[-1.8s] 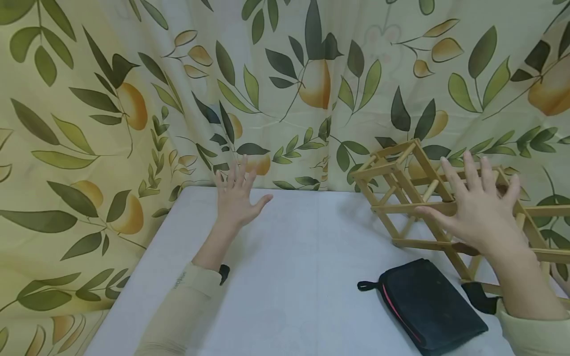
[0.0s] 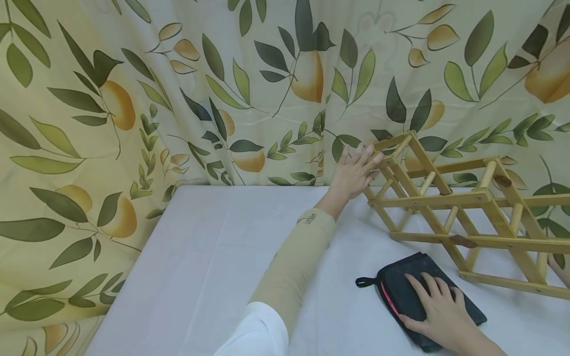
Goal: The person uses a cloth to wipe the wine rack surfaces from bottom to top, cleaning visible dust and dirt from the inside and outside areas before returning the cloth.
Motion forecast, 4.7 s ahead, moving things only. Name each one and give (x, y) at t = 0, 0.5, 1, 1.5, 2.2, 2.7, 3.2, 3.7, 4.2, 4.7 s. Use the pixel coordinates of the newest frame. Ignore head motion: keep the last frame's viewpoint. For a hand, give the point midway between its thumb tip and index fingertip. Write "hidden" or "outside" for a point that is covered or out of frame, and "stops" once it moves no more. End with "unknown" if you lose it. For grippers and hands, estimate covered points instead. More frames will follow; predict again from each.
wooden lattice wine rack: (473, 213) (471, 213) (465, 213) (455, 213) (440, 210) (428, 207) (406, 204) (380, 199) (355, 197) (332, 196)
dark cloth mitt with pink lining: (427, 299) (429, 299) (432, 297) (433, 296) (432, 294) (433, 288) (434, 277) (437, 263) (447, 245) (448, 229)
left hand: (389, 165) (381, 165) (378, 169) (369, 173) (354, 178) (342, 181) (322, 184) (299, 185) (275, 185) (252, 186)
right hand: (412, 297) (415, 299) (421, 296) (421, 296) (420, 299) (415, 297) (425, 287) (431, 273) (441, 255) (443, 237)

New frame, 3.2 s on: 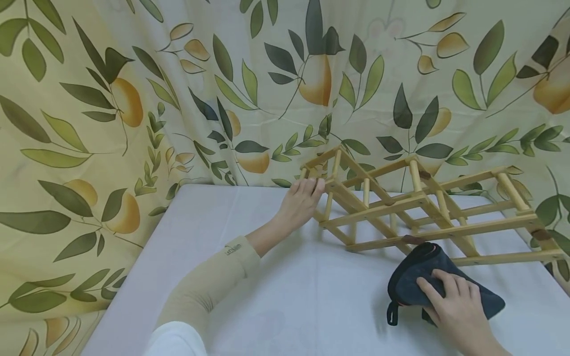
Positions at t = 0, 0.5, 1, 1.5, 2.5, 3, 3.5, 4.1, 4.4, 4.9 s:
wooden lattice wine rack: (414, 210) (388, 204) (363, 201) (340, 199) (324, 197) stops
dark cloth mitt with pink lining: (439, 284) (443, 270) (453, 252) (455, 236) (432, 210) (425, 207) (421, 202) (423, 202) (437, 219) (433, 220)
left hand: (327, 187) (304, 187) (281, 187) (258, 187) (267, 186) (276, 187) stops
right hand: (430, 294) (436, 280) (447, 262) (449, 244) (429, 218) (421, 213) (418, 209) (420, 203) (428, 219) (424, 219)

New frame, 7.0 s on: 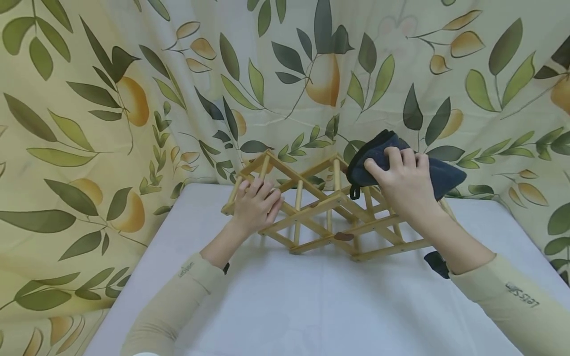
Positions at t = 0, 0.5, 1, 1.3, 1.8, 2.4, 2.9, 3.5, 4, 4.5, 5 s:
dark cloth mitt with pink lining: (402, 169) (384, 175) (373, 176) (369, 174) (367, 173) (365, 175) (373, 181) (371, 177) (371, 177) (374, 179) (376, 180)
right hand: (386, 167) (368, 178) (360, 178) (357, 178) (354, 176) (355, 172) (361, 178) (359, 170) (359, 171) (360, 173) (361, 176)

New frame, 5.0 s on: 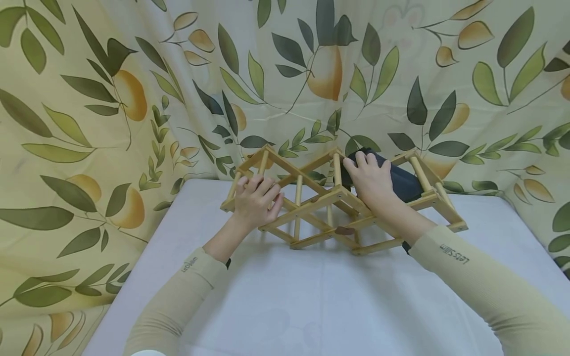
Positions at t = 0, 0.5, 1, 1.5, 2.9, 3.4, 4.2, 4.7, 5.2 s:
dark cloth mitt with pink lining: (379, 177) (379, 178) (379, 167) (378, 153) (367, 242) (362, 237) (351, 240) (366, 237) (356, 240)
right hand: (363, 172) (362, 174) (367, 163) (369, 149) (352, 246) (347, 239) (336, 234) (350, 237) (343, 241)

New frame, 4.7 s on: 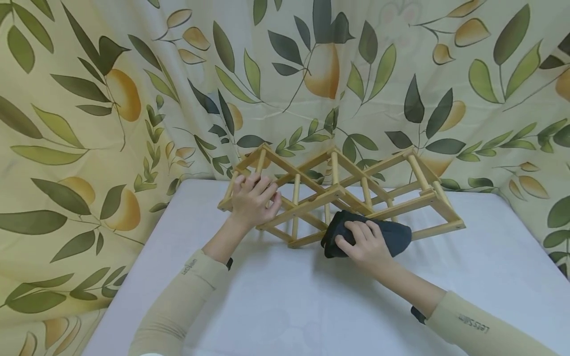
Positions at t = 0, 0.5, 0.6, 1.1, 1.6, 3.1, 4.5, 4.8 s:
wooden lattice wine rack: (338, 199) (338, 199) (338, 199) (337, 199) (337, 199) (320, 191) (312, 194) (313, 197)
dark cloth mitt with pink lining: (365, 236) (355, 239) (363, 236) (348, 241) (353, 239) (399, 261) (425, 256) (423, 256)
left hand: (286, 189) (286, 190) (285, 190) (286, 190) (286, 190) (292, 198) (289, 206) (307, 211)
right hand: (349, 236) (342, 241) (348, 237) (335, 242) (341, 240) (387, 261) (408, 257) (408, 255)

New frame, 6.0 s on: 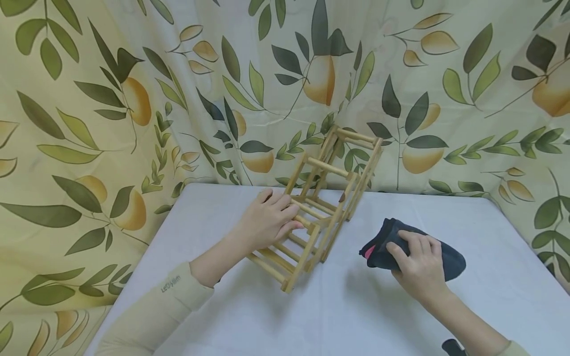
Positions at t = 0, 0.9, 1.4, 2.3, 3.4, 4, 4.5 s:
wooden lattice wine rack: (316, 204) (314, 215) (313, 215) (318, 215) (318, 214) (319, 215) (324, 214)
dark cloth mitt with pink lining: (413, 251) (416, 251) (414, 251) (419, 250) (418, 248) (434, 245) (452, 242)
left hand: (307, 219) (324, 234) (312, 228) (332, 231) (305, 191) (304, 192) (306, 197)
right hand: (400, 251) (403, 252) (400, 251) (404, 250) (405, 248) (418, 243) (436, 235)

